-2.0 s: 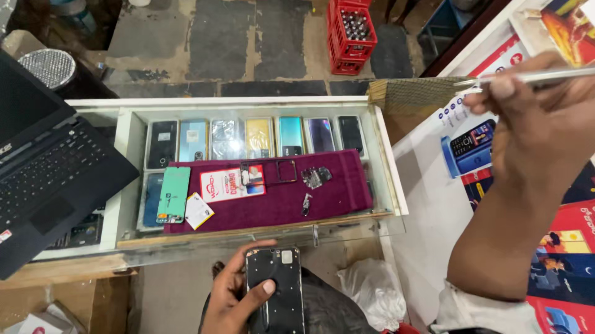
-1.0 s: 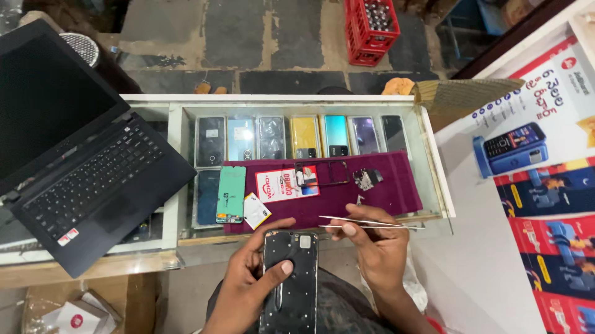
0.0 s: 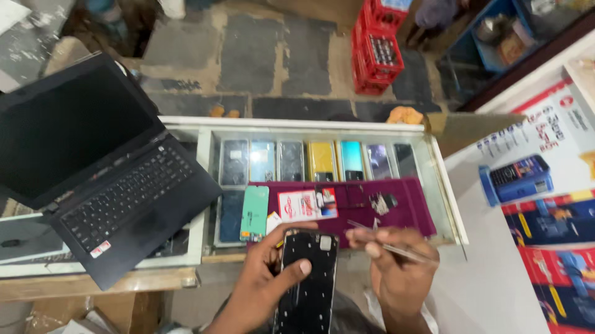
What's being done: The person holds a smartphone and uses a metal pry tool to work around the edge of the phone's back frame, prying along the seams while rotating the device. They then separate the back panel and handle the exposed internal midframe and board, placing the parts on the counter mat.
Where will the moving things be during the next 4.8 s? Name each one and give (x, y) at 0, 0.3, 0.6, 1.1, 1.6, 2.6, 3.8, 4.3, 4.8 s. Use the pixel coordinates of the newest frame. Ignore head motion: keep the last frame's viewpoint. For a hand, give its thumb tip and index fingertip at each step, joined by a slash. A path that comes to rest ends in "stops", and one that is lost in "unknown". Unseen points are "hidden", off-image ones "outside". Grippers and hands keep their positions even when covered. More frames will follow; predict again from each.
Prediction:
disassembled smartphone frame: (307, 284) (335, 284) (358, 303) (367, 299) (368, 293) (370, 303) outside outside outside
metal tweezers (pry tool): (394, 248) (413, 253) (424, 260) (445, 271) (438, 267) (429, 272) (440, 322) (471, 319) (464, 320)
left hand: (313, 265)/(316, 232) (342, 262)/(340, 228) (360, 279)/(360, 245) (375, 276)/(376, 255) (377, 273)/(377, 253) (382, 281)/(379, 267) outside/(383, 280) outside/(374, 284) outside/(388, 290)
right hand: (373, 244)/(382, 235) (381, 249)/(387, 241) (397, 252)/(405, 247) (390, 266)/(391, 251) (388, 249)/(396, 243) (380, 249)/(389, 245) (387, 303)/(391, 301) (433, 295)/(446, 285) (442, 313)/(449, 295)

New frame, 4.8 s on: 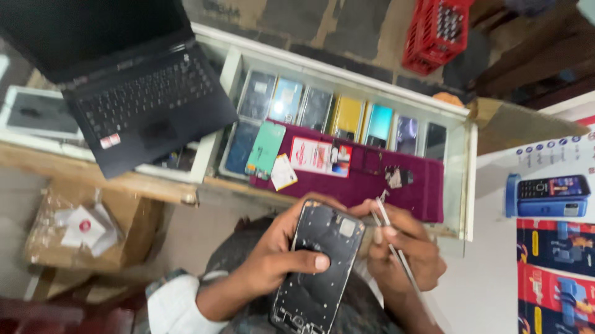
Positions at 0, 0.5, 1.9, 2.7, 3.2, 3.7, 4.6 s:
disassembled smartphone frame: (318, 270) (327, 237) (224, 196) (131, 217) (185, 185) (210, 191) (238, 174)
metal tweezers (pry tool): (399, 253) (390, 242) (273, 206) (200, 190) (252, 160) (281, 172) (304, 180)
left hand: (324, 262)/(338, 213) (327, 242)/(337, 197) (223, 190)/(245, 153) (126, 207)/(150, 173) (185, 182)/(190, 147) (214, 188)/(224, 156) (218, 165)/(209, 130)
right hand: (380, 242)/(393, 229) (375, 211)/(379, 204) (262, 171)/(261, 153) (175, 177)/(168, 161) (230, 166)/(223, 163) (252, 168)/(246, 173) (303, 188)/(276, 187)

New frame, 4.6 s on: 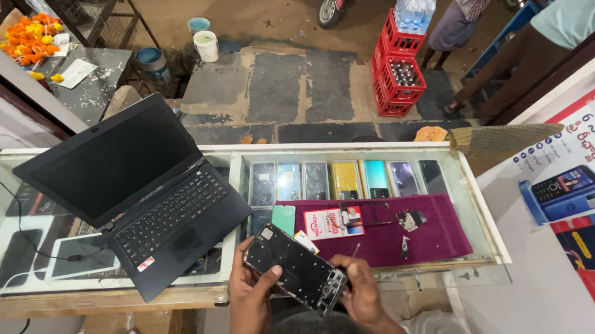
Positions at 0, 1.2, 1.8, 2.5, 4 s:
disassembled smartphone frame: (295, 268) (504, 279) (533, 278) (519, 274) (511, 275)
metal tweezers (pry tool): (353, 255) (588, 254) outside outside outside
left hand: (279, 267)/(261, 236) (515, 297)/(505, 277) (560, 307)/(535, 280) (551, 296)/(535, 288) (550, 290)/(534, 276)
right hand: (356, 263)/(329, 269) (594, 242)/(563, 259) outside/(593, 284) outside outside

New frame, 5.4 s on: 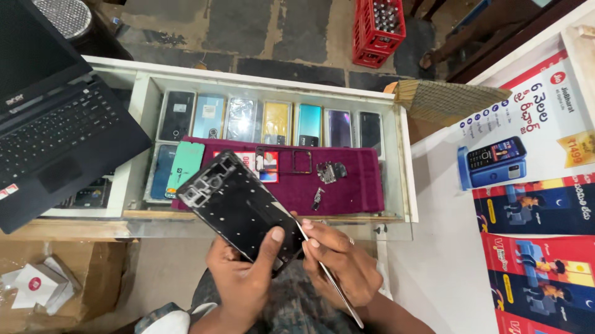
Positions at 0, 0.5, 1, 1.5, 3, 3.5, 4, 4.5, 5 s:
disassembled smartphone frame: (245, 213) (198, 179) (137, 152) (84, 153) (30, 152) (16, 158) (18, 163) (25, 164) (18, 164)
metal tweezers (pry tool): (327, 273) (265, 231) (169, 195) (97, 182) (15, 149) outside outside (48, 125) (45, 122)
left hand: (276, 232)/(269, 220) (233, 201)/(226, 191) (162, 176)/(158, 171) (101, 175)/(100, 167) (35, 182)/(33, 169) (21, 187)/(21, 174) (18, 191)/(30, 180) (23, 192)/(38, 175) (14, 191)/(34, 172)
right hand: (304, 240)/(313, 236) (249, 198)/(252, 192) (157, 158)/(162, 158) (86, 145)/(88, 143) (5, 110)/(11, 108) outside outside (27, 101)/(25, 97) (22, 102)/(25, 96)

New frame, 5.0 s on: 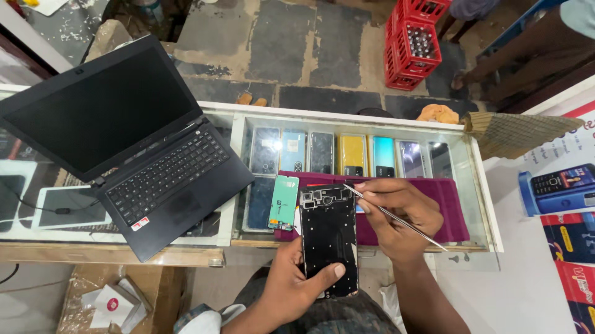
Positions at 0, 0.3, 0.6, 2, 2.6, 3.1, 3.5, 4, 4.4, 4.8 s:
disassembled smartphone frame: (329, 241) (335, 246) (343, 244) (388, 245) (426, 254) (456, 265) (465, 265) (509, 286) (519, 293) (518, 301)
metal tweezers (pry tool): (395, 218) (426, 214) (436, 201) (435, 201) (475, 256) (440, 281) (457, 252) (471, 228) (460, 220) (458, 224)
left hand: (341, 266)/(339, 248) (347, 274)/(345, 256) (353, 269)/(354, 242) (388, 263)/(391, 257) (418, 275)/(420, 270) (449, 283)/(447, 278) (459, 286)/(458, 277) (506, 308)/(500, 303) (521, 310)/(515, 304) (537, 326)/(526, 324)
right hand: (362, 199)/(369, 196) (391, 200)/(399, 192) (403, 190)/(406, 185) (419, 198)/(428, 203) (477, 226)/(479, 213) (475, 276)/(466, 229) (510, 218)/(505, 214) (504, 235)/(511, 223) (507, 235)/(511, 230) (563, 271)/(522, 258)

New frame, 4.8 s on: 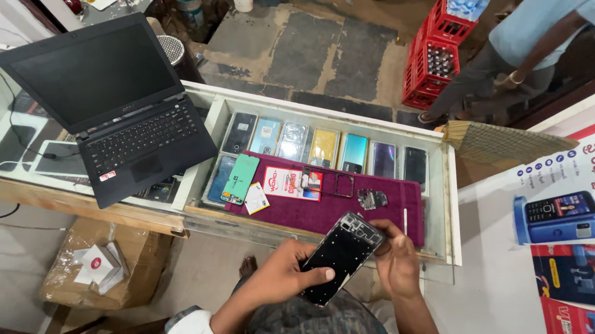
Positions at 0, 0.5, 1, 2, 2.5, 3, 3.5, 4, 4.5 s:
disassembled smartphone frame: (340, 259) (344, 262) (338, 256) (217, 190) (143, 163) (79, 136) (61, 120) (111, 136) (151, 148)
left hand: (331, 274)/(330, 276) (320, 261)/(334, 240) (303, 235)/(322, 215) (206, 171)/(218, 163) (133, 145)/(148, 139) (70, 121)/(90, 113) (52, 103)/(74, 100) (77, 105)/(102, 107) (127, 124)/(143, 131)
right hand: (401, 240)/(375, 227) (374, 273)/(375, 263) (357, 296)/(358, 296) (221, 232)/(220, 245) unknown

